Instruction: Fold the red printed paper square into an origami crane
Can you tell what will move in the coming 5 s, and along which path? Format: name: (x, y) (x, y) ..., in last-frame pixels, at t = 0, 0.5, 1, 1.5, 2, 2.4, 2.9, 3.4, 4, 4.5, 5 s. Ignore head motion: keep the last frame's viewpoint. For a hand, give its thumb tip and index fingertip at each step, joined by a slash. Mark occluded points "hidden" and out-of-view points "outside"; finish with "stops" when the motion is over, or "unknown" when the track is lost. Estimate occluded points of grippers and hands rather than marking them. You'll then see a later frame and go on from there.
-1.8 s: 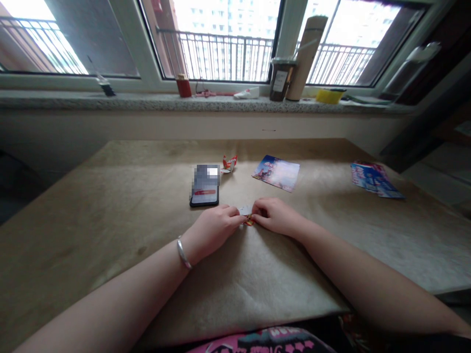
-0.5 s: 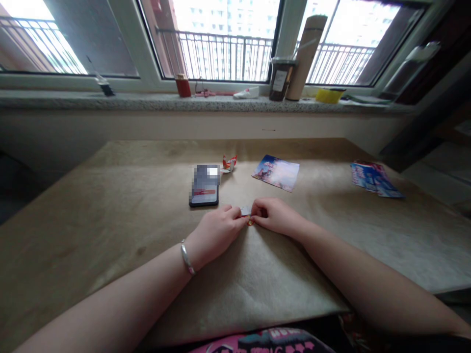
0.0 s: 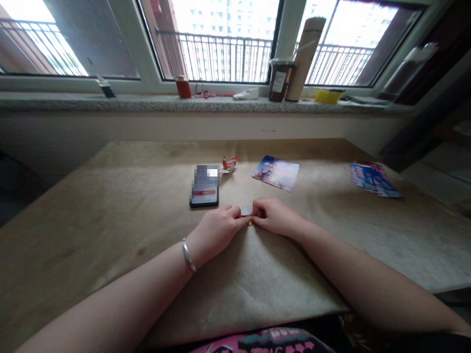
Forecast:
left hand: (241, 225)/(248, 222) (241, 225)/(246, 224) (242, 225)/(247, 223) (242, 226)/(245, 225) (240, 224)/(243, 227) (238, 224)/(240, 228) (237, 224)/(239, 228) (236, 224)/(240, 225) (239, 225)/(245, 226) (238, 225)/(240, 227) (236, 225)/(239, 226)
right hand: (254, 218)/(257, 220) (255, 220)/(257, 220) (257, 220)/(254, 223) (259, 221)/(253, 225) (261, 222)/(257, 225) (262, 222)/(258, 225) (266, 221)/(263, 225) (264, 220)/(263, 223) (259, 221)/(255, 222) (262, 221)/(260, 225) (264, 219)/(262, 221)

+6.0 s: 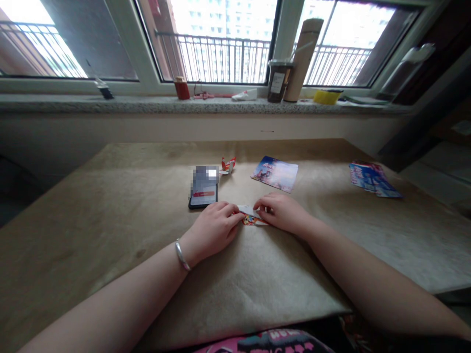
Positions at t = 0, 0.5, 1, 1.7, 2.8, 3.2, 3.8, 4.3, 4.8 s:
left hand: (237, 226)/(247, 219) (238, 227)/(250, 221) (237, 224)/(247, 217) (242, 225)/(247, 217) (237, 223)/(246, 218) (241, 224)/(245, 222) (240, 224)/(238, 224) (240, 223)/(239, 224) (239, 227)/(243, 224)
right hand: (260, 213)/(255, 212) (257, 215)/(254, 209) (258, 217)/(254, 217) (255, 221)/(251, 221) (252, 225)/(250, 222) (252, 224)/(249, 222) (252, 228)/(248, 223) (251, 225)/(252, 225) (251, 222)/(250, 222)

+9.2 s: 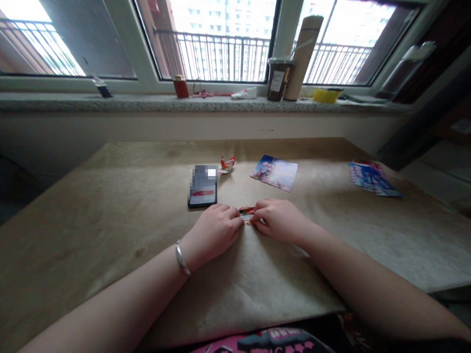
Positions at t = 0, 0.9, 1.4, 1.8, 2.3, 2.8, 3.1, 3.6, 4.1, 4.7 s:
left hand: (240, 226)/(240, 226) (237, 226)/(238, 227) (235, 226)/(238, 228) (237, 225)/(246, 220) (236, 225)/(242, 223) (236, 224)/(243, 219) (238, 224)/(246, 208) (238, 224)/(243, 207) (238, 223)/(240, 217) (236, 224)/(241, 217)
right hand: (257, 221)/(255, 224) (260, 221)/(257, 223) (260, 220)/(258, 223) (255, 213)/(253, 211) (254, 215)/(252, 215) (249, 224)/(248, 213) (249, 224)/(249, 213) (249, 224)/(245, 208) (246, 224)/(245, 220) (247, 222)/(248, 222)

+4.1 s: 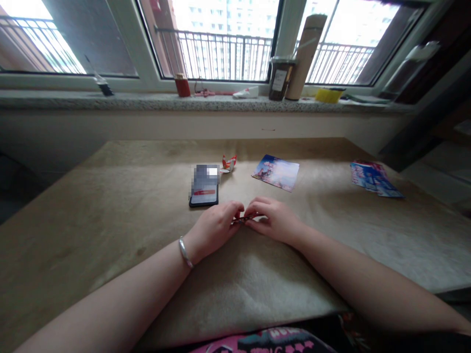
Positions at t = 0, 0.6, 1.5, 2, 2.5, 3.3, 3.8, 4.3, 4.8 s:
left hand: (240, 222)/(242, 216) (238, 223)/(243, 217) (241, 226)/(244, 224) stops

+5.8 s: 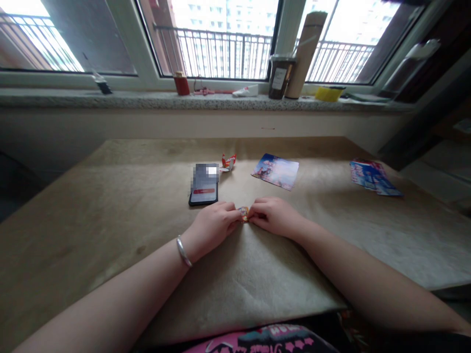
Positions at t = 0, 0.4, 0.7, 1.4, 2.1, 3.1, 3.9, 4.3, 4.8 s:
left hand: (240, 221)/(241, 221) (238, 218)/(241, 221) (238, 219)/(241, 220) (235, 222)/(243, 222) (238, 226)/(244, 225) (238, 228)/(243, 226) (239, 228)/(241, 228) (234, 228)/(235, 232) (235, 228)/(235, 232)
right hand: (252, 220)/(249, 220) (252, 219)/(249, 219) (252, 219)/(249, 220) (252, 220)/(250, 222) (252, 220)/(247, 221) (252, 221)/(248, 221) (258, 221)/(256, 225) (259, 221)/(257, 225) (265, 220)/(262, 223)

